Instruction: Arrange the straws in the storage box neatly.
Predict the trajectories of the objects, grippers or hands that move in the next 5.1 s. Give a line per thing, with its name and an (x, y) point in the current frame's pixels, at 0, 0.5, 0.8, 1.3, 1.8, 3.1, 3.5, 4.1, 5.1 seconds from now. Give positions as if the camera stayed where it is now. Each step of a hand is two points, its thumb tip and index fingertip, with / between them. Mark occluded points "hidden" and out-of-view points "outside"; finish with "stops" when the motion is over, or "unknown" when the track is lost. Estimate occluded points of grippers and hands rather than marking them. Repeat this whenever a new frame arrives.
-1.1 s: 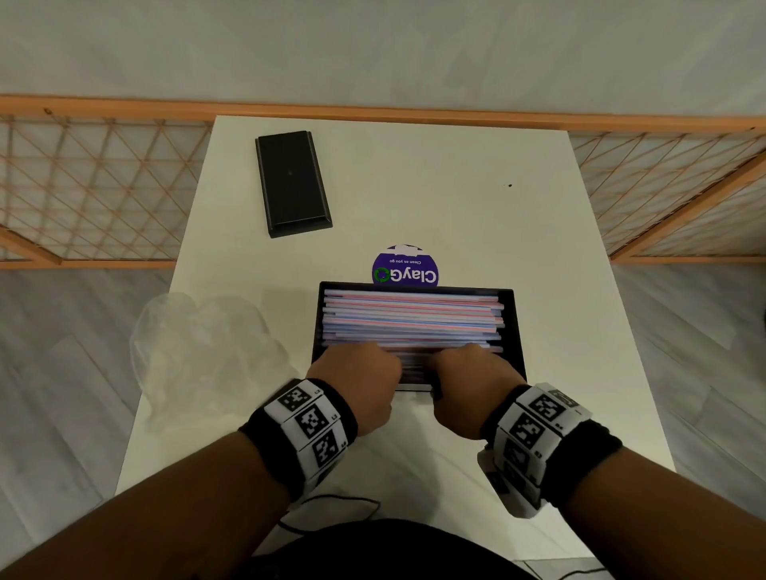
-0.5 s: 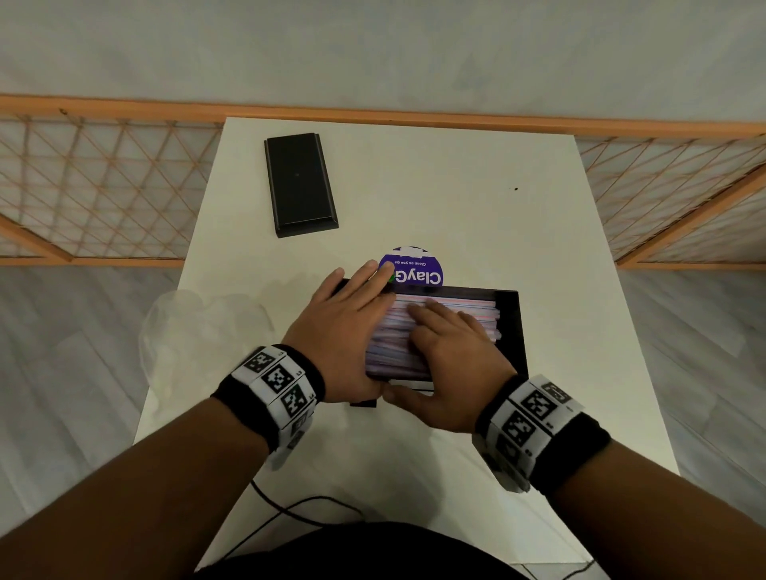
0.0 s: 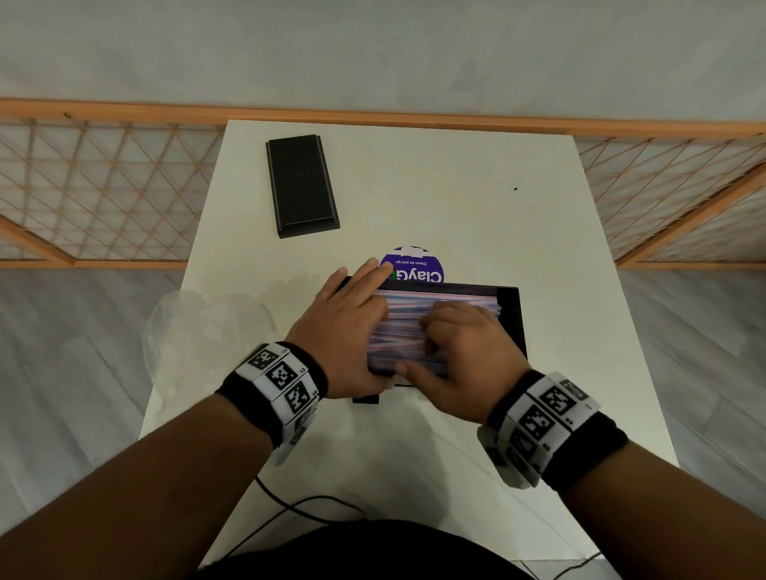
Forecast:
black storage box: (426, 334) (424, 335) (423, 334) (424, 332) (423, 333) (423, 303) stops
bunch of striped straws: (409, 330) (413, 330) (410, 329) (411, 326) (411, 328) (412, 301) stops
left hand: (397, 378)/(383, 322) (382, 383)/(369, 372) (390, 391)/(366, 327) (388, 380)/(377, 358) (375, 328)/(367, 310) (331, 234)/(361, 263) (353, 237)/(337, 244) (369, 234)/(381, 263) (408, 266)/(400, 306)
right hand: (402, 365)/(433, 358) (432, 358)/(457, 378) (406, 393)/(428, 342) (397, 379)/(417, 313) (440, 348)/(456, 309) (510, 289)/(499, 295) (510, 279)/(523, 273) (446, 287)/(445, 293) (427, 289)/(435, 307)

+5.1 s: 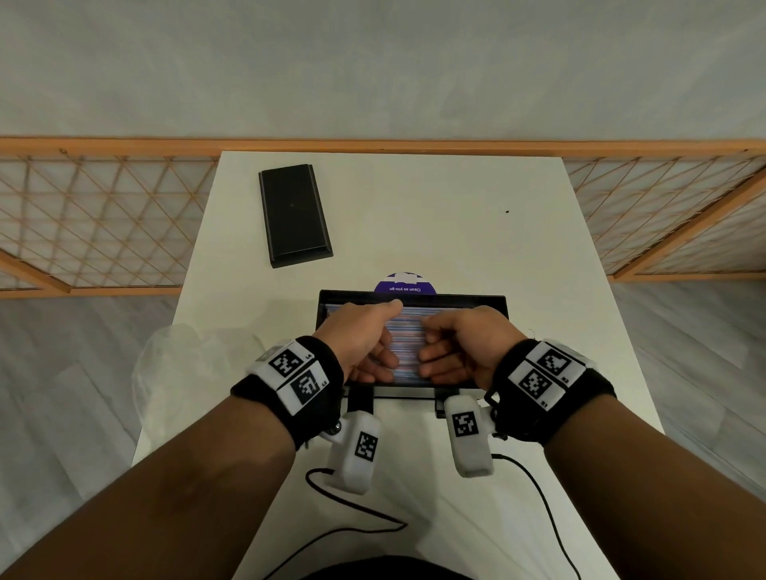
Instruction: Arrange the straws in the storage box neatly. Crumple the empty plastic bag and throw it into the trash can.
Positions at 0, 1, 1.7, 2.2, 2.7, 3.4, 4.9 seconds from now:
clear plastic bag: (194, 377) (194, 377) (194, 377) (194, 377) (194, 377) (290, 209) (418, 296)
left hand: (399, 299)/(392, 341) (398, 300)/(395, 348) (405, 302)/(402, 357) (407, 296)/(401, 349) (282, 389)/(239, 337) (296, 165)/(313, 202) (440, 300)/(390, 230)
right hand: (420, 322)/(428, 341) (426, 316)/(418, 318) (420, 335)/(424, 344) (419, 332)/(431, 341) (481, 254)/(490, 273) (387, 305)/(401, 194) (414, 291)/(428, 249)

